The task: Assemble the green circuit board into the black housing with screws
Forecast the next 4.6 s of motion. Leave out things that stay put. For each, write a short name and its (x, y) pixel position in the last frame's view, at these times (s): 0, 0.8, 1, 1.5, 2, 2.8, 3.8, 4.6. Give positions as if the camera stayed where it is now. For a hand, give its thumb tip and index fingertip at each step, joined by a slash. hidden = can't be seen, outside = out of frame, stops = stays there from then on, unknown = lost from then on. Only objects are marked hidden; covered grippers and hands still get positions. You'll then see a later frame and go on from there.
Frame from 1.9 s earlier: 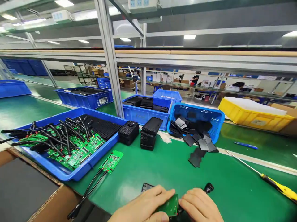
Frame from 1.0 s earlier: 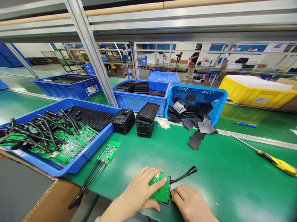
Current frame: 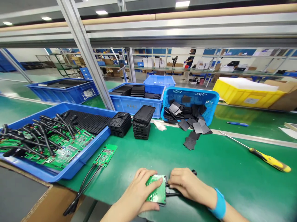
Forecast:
green circuit board with two cables: (156, 189) (156, 188) (157, 189) (156, 188) (156, 185) (155, 187) (151, 185) (145, 184)
black plastic housing: (156, 191) (155, 189) (154, 189) (155, 189) (156, 187) (155, 188) (150, 185) (144, 186)
yellow-handled screwdriver: (259, 154) (259, 154) (259, 154) (259, 154) (259, 154) hidden (251, 152) (162, 164)
left hand: (160, 211)/(162, 182) (159, 210)/(162, 181) (160, 206)/(164, 181) (153, 217)/(161, 189) (154, 203)/(160, 188) (158, 214)/(159, 191) (156, 200)/(161, 185) (155, 200)/(161, 187)
right hand: (168, 184)/(172, 190) (171, 198)/(167, 197) (171, 195)/(167, 194) (173, 190)/(168, 194) (170, 187)/(165, 191) (158, 200)/(159, 187) (243, 148)/(250, 156) (143, 169)/(144, 173)

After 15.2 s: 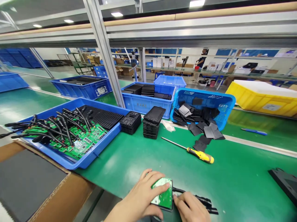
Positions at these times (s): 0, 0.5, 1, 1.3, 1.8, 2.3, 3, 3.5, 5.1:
green circuit board with two cables: (162, 193) (163, 192) (163, 193) (163, 192) (162, 192) (162, 192) (163, 193) (160, 192) (153, 190)
black plastic housing: (162, 196) (163, 195) (164, 195) (163, 195) (162, 195) (162, 194) (164, 194) (160, 194) (152, 192)
yellow-handled screwdriver: (193, 152) (193, 152) (193, 152) (193, 152) (193, 152) (193, 152) (193, 152) (192, 151) (164, 193)
left hand: (163, 217)/(169, 186) (164, 220)/(169, 186) (163, 219)/(169, 186) (163, 219)/(169, 186) (163, 215)/(169, 186) (166, 217)/(169, 185) (162, 214)/(170, 193) (169, 211)/(168, 193) (169, 201)/(172, 192)

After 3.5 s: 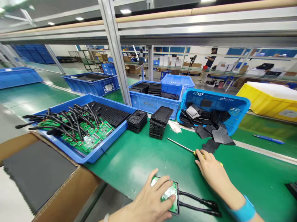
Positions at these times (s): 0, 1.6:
green circuit board with two cables: (165, 194) (158, 191)
black plastic housing: (166, 196) (157, 192)
yellow-handled screwdriver: (200, 155) (172, 198)
left hand: (174, 214)/(174, 196) (174, 204)/(178, 195)
right hand: (198, 158)/(196, 152) (157, 200)/(157, 201)

